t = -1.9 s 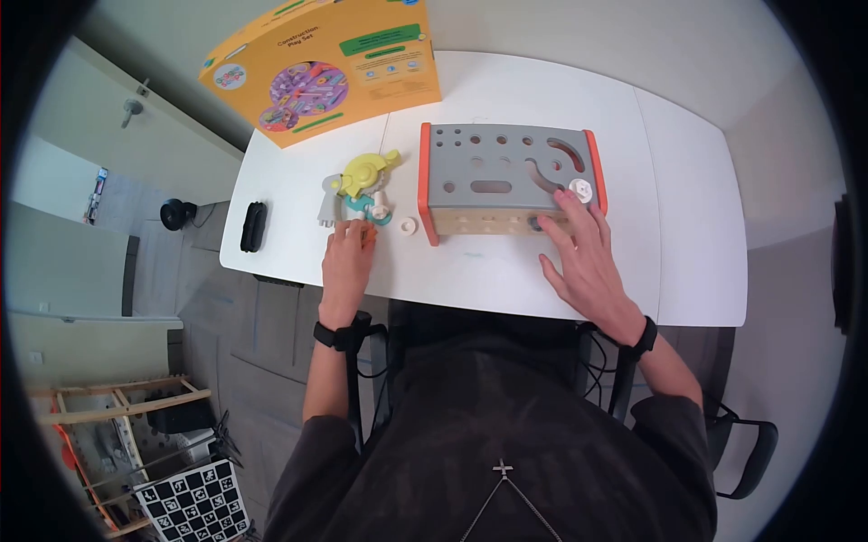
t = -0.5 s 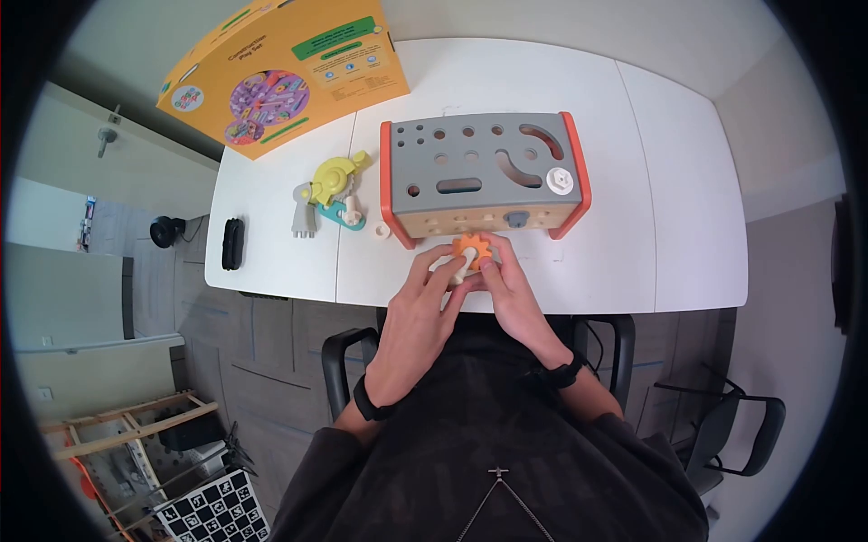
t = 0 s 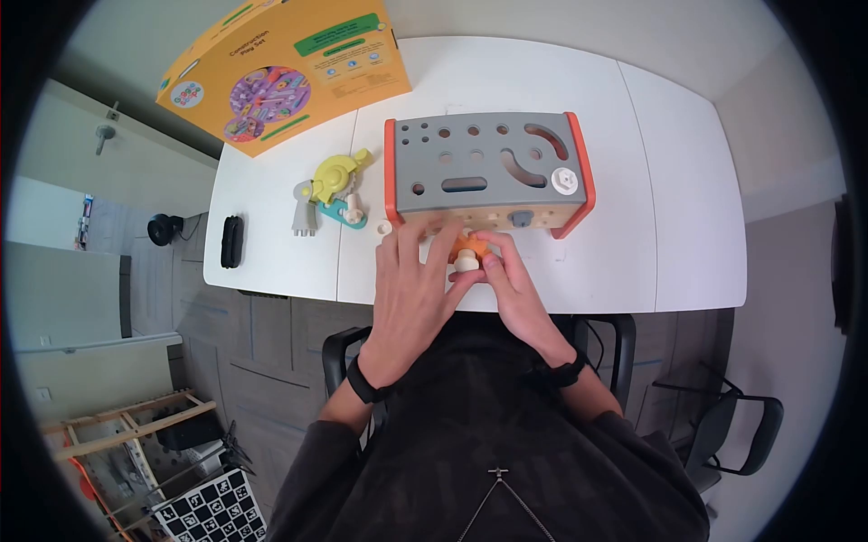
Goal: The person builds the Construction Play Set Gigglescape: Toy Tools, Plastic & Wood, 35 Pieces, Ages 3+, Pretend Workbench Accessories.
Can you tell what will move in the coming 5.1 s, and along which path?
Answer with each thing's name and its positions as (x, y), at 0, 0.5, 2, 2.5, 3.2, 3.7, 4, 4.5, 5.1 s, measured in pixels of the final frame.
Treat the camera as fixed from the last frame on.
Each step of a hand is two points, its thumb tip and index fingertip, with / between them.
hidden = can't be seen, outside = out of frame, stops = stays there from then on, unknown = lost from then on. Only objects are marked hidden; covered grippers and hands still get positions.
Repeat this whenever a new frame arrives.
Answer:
wooden toy toolbox workbench: (487, 173) (489, 173) (520, 167) (523, 185) (523, 185) (530, 187) (530, 187) (527, 185) (525, 222)
orange gear: (469, 249) (467, 250) (516, 231) (533, 243) (532, 239) (532, 239) (532, 239) (527, 237) (487, 157)
white toy bolt: (467, 262) (464, 255) (514, 238) (538, 249) (537, 248) (537, 248) (537, 248) (532, 247) (487, 149)
white toy bolt: (353, 209) (353, 209) (353, 209) (353, 209) (364, 196) (407, 188) (410, 191) (426, 208) (445, 230)
left hand: (467, 274)/(456, 224) (462, 264)/(456, 191) (504, 239)/(503, 195) (357, 226)/(345, 216) (369, 210)/(353, 208) (396, 202)/(388, 191) (401, 204)/(395, 189) (406, 161)/(427, 145) (424, 244)/(440, 236)
right hand: (485, 256)/(471, 237) (468, 263)/(459, 242) (515, 239)/(517, 219) (530, 253)/(538, 230) (590, 259)/(600, 234) (602, 235)/(615, 213) (596, 225)/(608, 206) (595, 221)/(597, 211) (622, 221)/(620, 195)

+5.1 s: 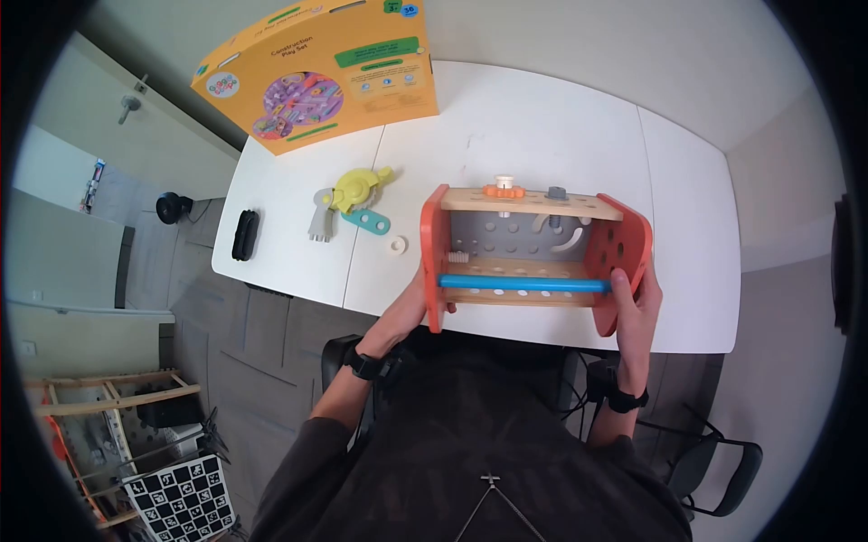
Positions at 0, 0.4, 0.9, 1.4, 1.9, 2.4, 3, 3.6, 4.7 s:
wooden toy toolbox workbench: (532, 257) (526, 257) (522, 248) (524, 234) (521, 221) (523, 219) (524, 222) (522, 223) (520, 235)
white toy bolt: (505, 183) (498, 188) (494, 183) (493, 188) stops
white toy nut: (397, 245) (397, 245) (399, 243) (469, 233) (488, 227) (492, 244) (478, 247) stops
left hand: (436, 266)/(450, 260) (426, 257)/(425, 246) (404, 254)/(394, 233) (466, 246)/(467, 211) (492, 249)/(490, 215) (490, 261)/(494, 217) (453, 205)/(434, 187) (450, 213)/(432, 190) (450, 228)/(438, 203)
right hand: (621, 267)/(623, 242) (610, 249)/(606, 230) (609, 230)/(605, 214) (605, 213)/(600, 198) (580, 230)/(580, 207) (503, 234)/(495, 248) (482, 251)/(487, 240) (480, 256)/(484, 242) (486, 257)/(494, 252)

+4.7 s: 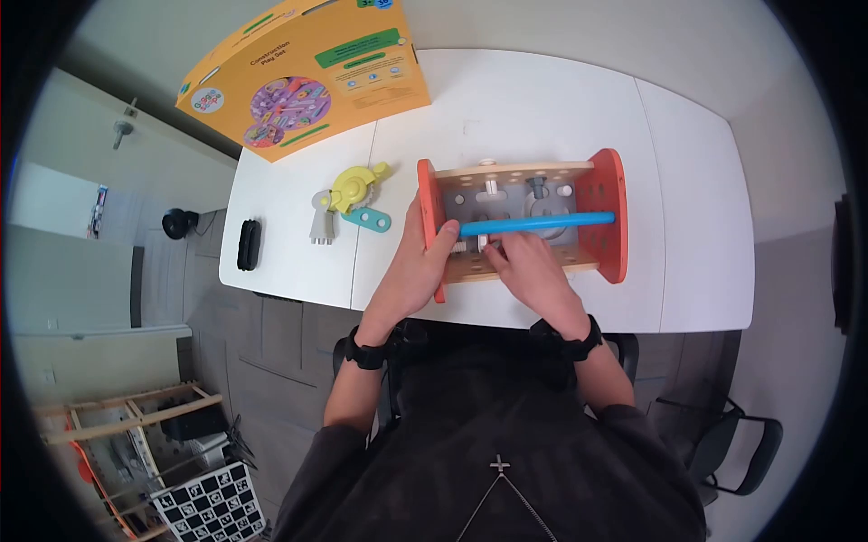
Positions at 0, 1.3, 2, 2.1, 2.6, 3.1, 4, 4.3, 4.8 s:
white toy nut: (483, 243) hidden hidden (464, 239) (465, 236) hidden hidden hidden hidden
right hand: (489, 249)/(498, 243) (462, 242)/(467, 241) (459, 244)/(468, 239) (460, 247)/(472, 243) (458, 239)/(467, 235) (450, 244)/(469, 245) (451, 239)/(466, 245) (451, 235)/(461, 238) (452, 239)/(457, 238)

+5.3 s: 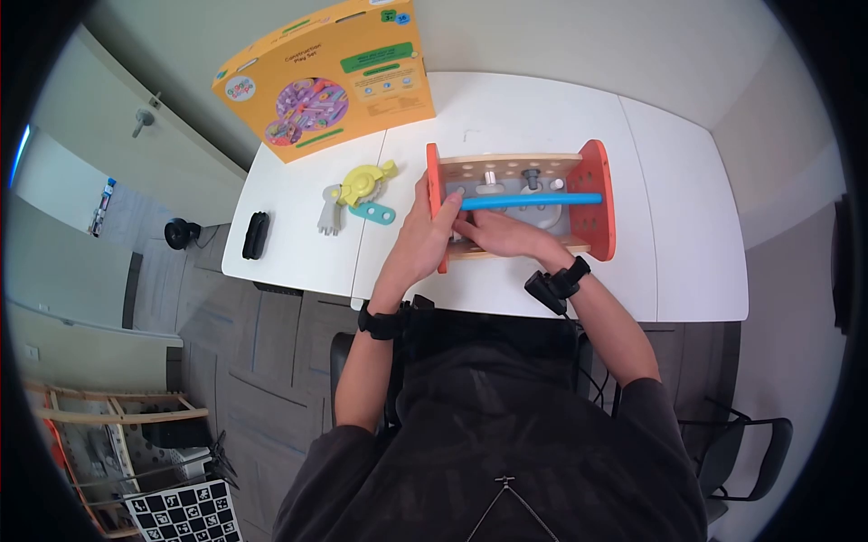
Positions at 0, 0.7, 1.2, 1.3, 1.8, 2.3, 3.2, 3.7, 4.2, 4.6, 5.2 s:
right hand: (453, 222)/(455, 226) (454, 224)/(456, 229) (454, 226)/(455, 229) (454, 226)/(453, 228) (452, 228)/(452, 229) (452, 231)/(456, 233) (451, 236)/(448, 229) stops

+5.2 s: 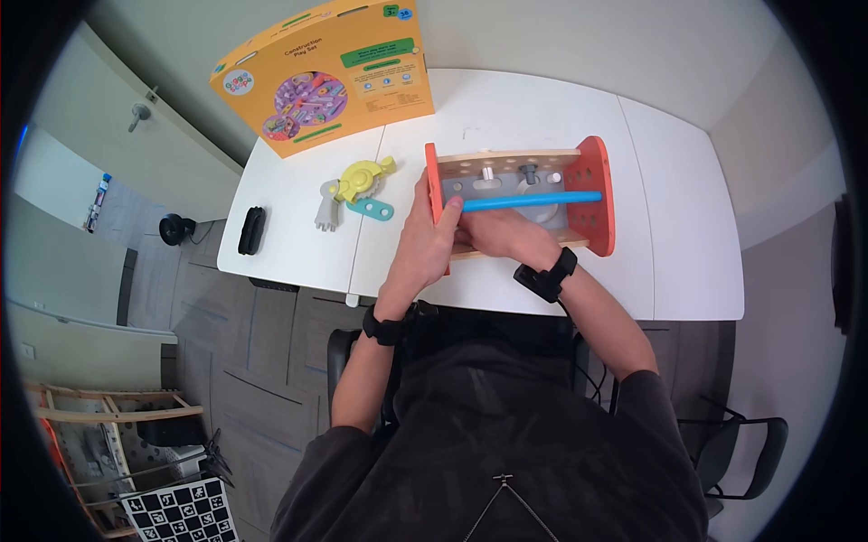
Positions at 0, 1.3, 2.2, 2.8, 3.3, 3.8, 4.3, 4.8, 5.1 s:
wooden toy toolbox workbench: (518, 202) (514, 214) (512, 213) (520, 228) (513, 208) stops
orange gear: hidden (488, 172) (489, 171) (496, 239) (487, 248) stops
white toy bolt: (487, 172) (488, 163) (490, 161) (496, 247) (487, 259) stops
yellow and gray toy saw: (357, 180) (357, 180) (357, 180) (357, 180) (357, 180) (357, 180) (355, 172) (432, 109) (448, 132)
left hand: (454, 201)/(429, 175) (444, 261)/(431, 237) (437, 179)/(436, 162) (429, 254)/(420, 214) (436, 254)/(431, 236) (353, 211)/(341, 167) (333, 193)/(333, 170) (434, 137)/(424, 93) (447, 152)/(446, 103)
right hand: (455, 234)/(459, 229) (602, 249)/(582, 228) (583, 181)/(585, 160) (605, 255)/(604, 223) (587, 245)/(574, 231) (597, 233)/(591, 216) (623, 223)/(620, 192) (568, 165)/(549, 135) (506, 147)/(485, 108)

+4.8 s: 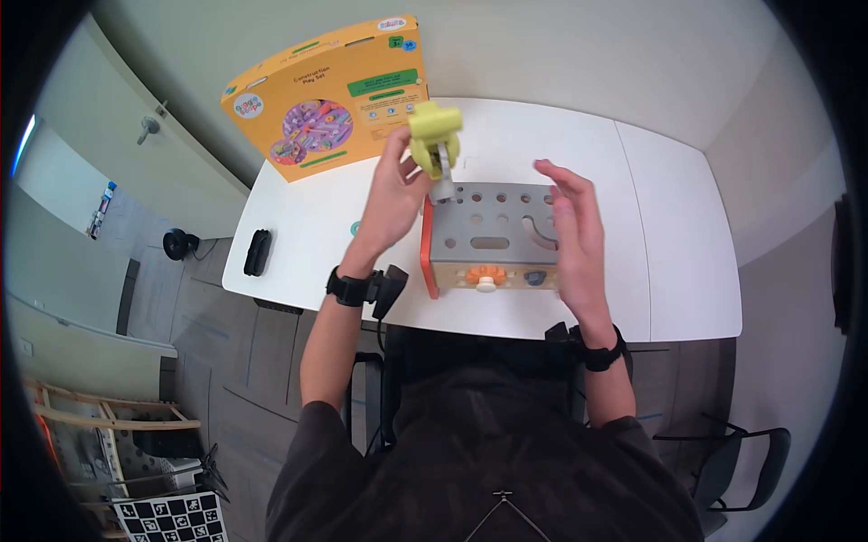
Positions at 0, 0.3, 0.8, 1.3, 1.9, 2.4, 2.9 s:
yellow and gray toy saw: (435, 142) (451, 165) (443, 193) stops
teal strip with holes: (355, 229) (355, 229) (355, 229) (367, 233) (374, 234) (414, 237) (450, 248)
left hand: (437, 170)/(428, 127) (449, 185)/(449, 137) (462, 210)/(443, 145) (443, 209)/(437, 145) (359, 245)/(356, 227) (409, 249)/(406, 220) (431, 253)/(439, 228)
right hand: (562, 198)/(545, 169) (505, 182)/(485, 144) (491, 179)/(447, 147) (490, 186)/(446, 146) (530, 237)/(513, 207) (527, 238)/(513, 222) (500, 240)/(491, 218)

